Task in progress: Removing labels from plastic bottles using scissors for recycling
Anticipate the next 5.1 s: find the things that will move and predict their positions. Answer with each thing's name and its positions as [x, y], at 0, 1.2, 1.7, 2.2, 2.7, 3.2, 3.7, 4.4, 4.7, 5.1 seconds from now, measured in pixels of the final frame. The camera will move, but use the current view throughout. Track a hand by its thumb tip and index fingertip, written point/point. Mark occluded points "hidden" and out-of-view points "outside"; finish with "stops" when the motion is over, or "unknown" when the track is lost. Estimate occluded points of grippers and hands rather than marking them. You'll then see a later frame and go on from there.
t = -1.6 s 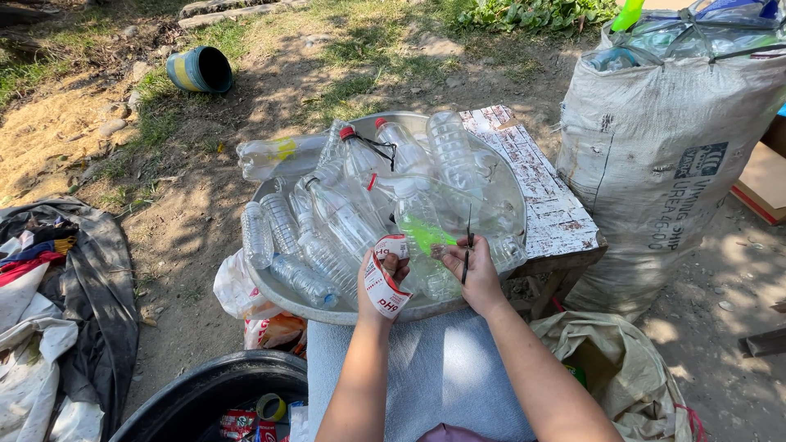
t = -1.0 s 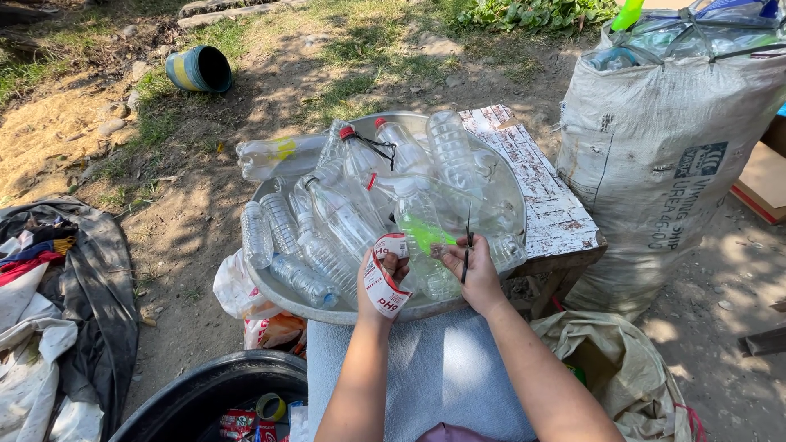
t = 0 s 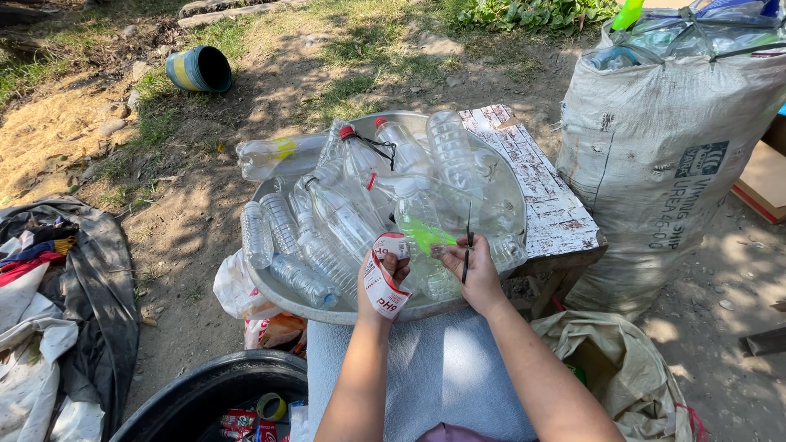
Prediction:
white and red pH9 label: [383, 284] [382, 284] [403, 270] [381, 259] [376, 259] [372, 258] [371, 259] [362, 254] [350, 254] [350, 253]
left hand: [393, 253]/[387, 247] [386, 251]/[377, 243] [394, 255]/[386, 237] [380, 257]/[383, 242] [371, 252]/[378, 241] stops

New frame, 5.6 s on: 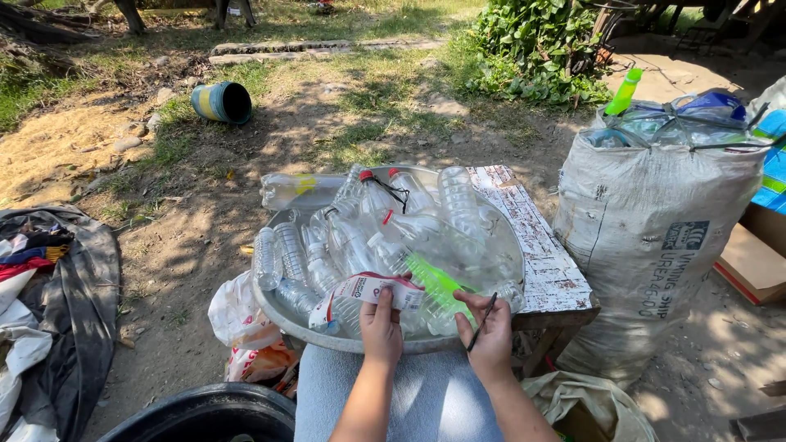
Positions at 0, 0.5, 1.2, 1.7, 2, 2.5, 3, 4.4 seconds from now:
white and red pH9 label: [365, 295] [397, 325] [337, 379] outside outside outside outside outside
black-handled scissors: [483, 322] [471, 327] [402, 354] [298, 423] [276, 440] outside outside [269, 441]
left hand: [385, 292]/[395, 279] [415, 310]/[418, 297] [307, 396]/[298, 378] outside outside outside outside outside
right hand: [457, 320]/[476, 308] [441, 333]/[452, 308] [383, 380]/[390, 350] outside/[297, 420] outside outside/[285, 441] outside/[280, 434] outside/[281, 434]

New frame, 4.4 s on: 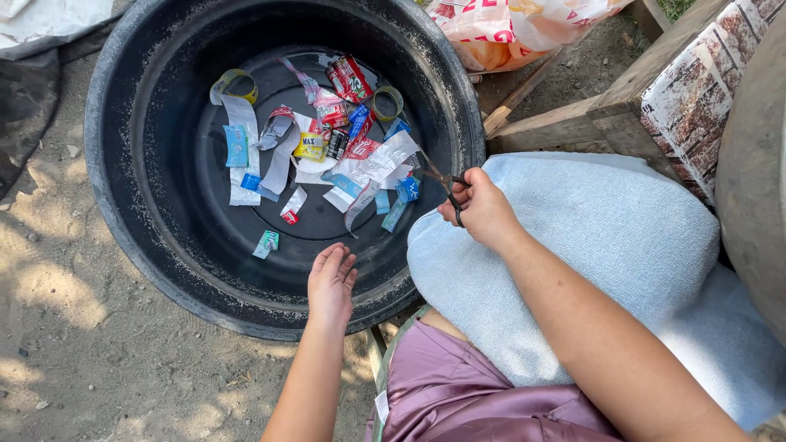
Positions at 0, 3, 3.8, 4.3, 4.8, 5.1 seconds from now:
black-handled scissors: [445, 183] outside outside outside outside outside
metal basin of clear bottles: [755, 196] outside outside outside outside outside
left hand: [337, 249]/[338, 244] [652, 257]/[618, 211] [644, 177]/[642, 170] [687, 246]/[669, 222] [641, 194]/[635, 193] [647, 235]/[636, 202]
right hand: [445, 210]/[458, 188] outside outside outside outside outside

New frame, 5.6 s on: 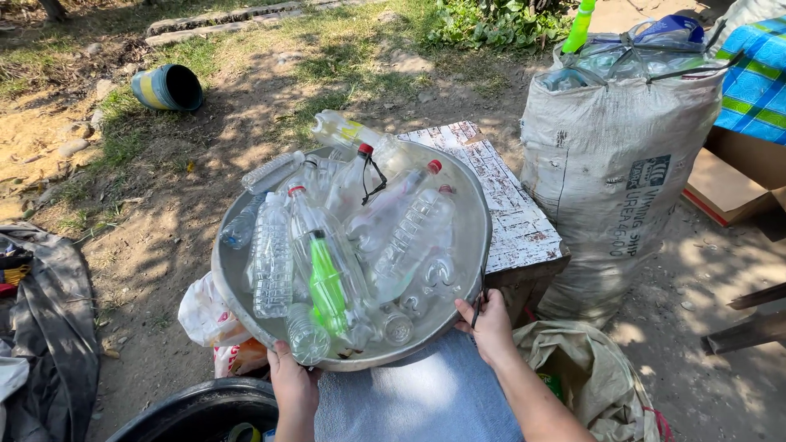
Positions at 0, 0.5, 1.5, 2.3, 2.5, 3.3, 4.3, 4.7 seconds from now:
black-handled scissors: [479, 298] [488, 274] [494, 287] [492, 292] [491, 291] [492, 292] [497, 303] [449, 357]
left hand: [276, 343]/[282, 330] [271, 347]/[281, 337] [262, 340]/[246, 326] [301, 330]/[250, 326] [359, 339]/[293, 315] [360, 341]/[330, 306] [387, 361]/[366, 317] [435, 365]/[444, 352]
right hand: [460, 301]/[473, 295] [467, 280]/[480, 278] [473, 296]/[487, 290] [473, 294]/[481, 293] [472, 294]/[480, 293] [473, 294]/[481, 295] [474, 303]/[492, 300] [438, 369]/[425, 361]

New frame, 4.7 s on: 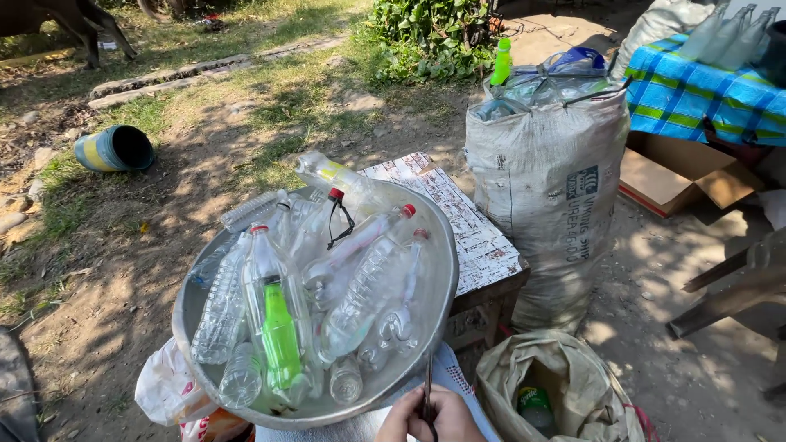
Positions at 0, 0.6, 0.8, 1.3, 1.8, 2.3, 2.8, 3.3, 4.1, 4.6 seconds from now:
black-handled scissors: [427, 395] [475, 375] [479, 375] [476, 384] [471, 397] [469, 376] [541, 369] outside [536, 439] outside
small beige sack with red ties: [555, 388] [555, 388] [555, 388] [555, 388] [555, 388] [555, 388] [555, 388] [532, 418] [516, 429] [518, 422]
left hand: [417, 406]/[425, 390] [481, 423]/[476, 372] [488, 421]/[481, 379] [482, 427]/[477, 376] [479, 437]/[477, 403] [459, 399]/[442, 352] [526, 392]/[520, 347] [525, 414]/[522, 411] [495, 424]/[473, 432] outside
right hand: [418, 409]/[404, 403] [462, 398]/[456, 395] [466, 410]/[465, 403] [458, 404]/[462, 401] [460, 422]/[461, 419] [453, 401]/[456, 390] [518, 376]/[520, 369] outside outside outside

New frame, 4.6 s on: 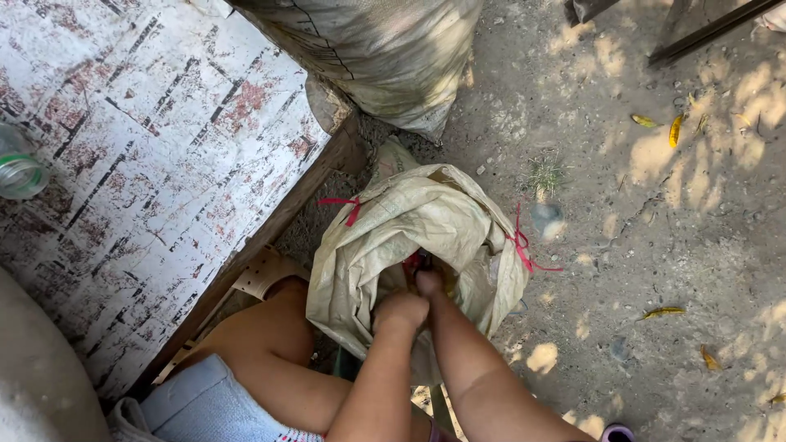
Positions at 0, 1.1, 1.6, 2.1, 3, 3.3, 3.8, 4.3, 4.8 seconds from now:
black-handled scissors: [422, 259] hidden hidden hidden hidden hidden hidden [391, 350] outside
small beige sack with red ties: [418, 260] [436, 254] [436, 261] [426, 253] [404, 243] [401, 246] [299, 337] stops
large Coca-Cola bottle with red label: hidden hidden hidden hidden hidden [425, 251] [440, 280] [322, 387] outside
left hand: [420, 299]/[405, 299] [434, 283]/[430, 282] [434, 295]/[430, 301] [440, 270]/[435, 275] [434, 273]/[410, 246] [400, 240]/[394, 246] [423, 259]/[428, 284] [331, 347]/[361, 347] outside
right hand: [418, 278]/[418, 281] [457, 263]/[452, 276] [499, 272]/[490, 285] [470, 265]/[461, 279] [413, 217]/[406, 232] [418, 227]/[411, 241] [426, 260]/[436, 270] [365, 364]/[397, 396] outside

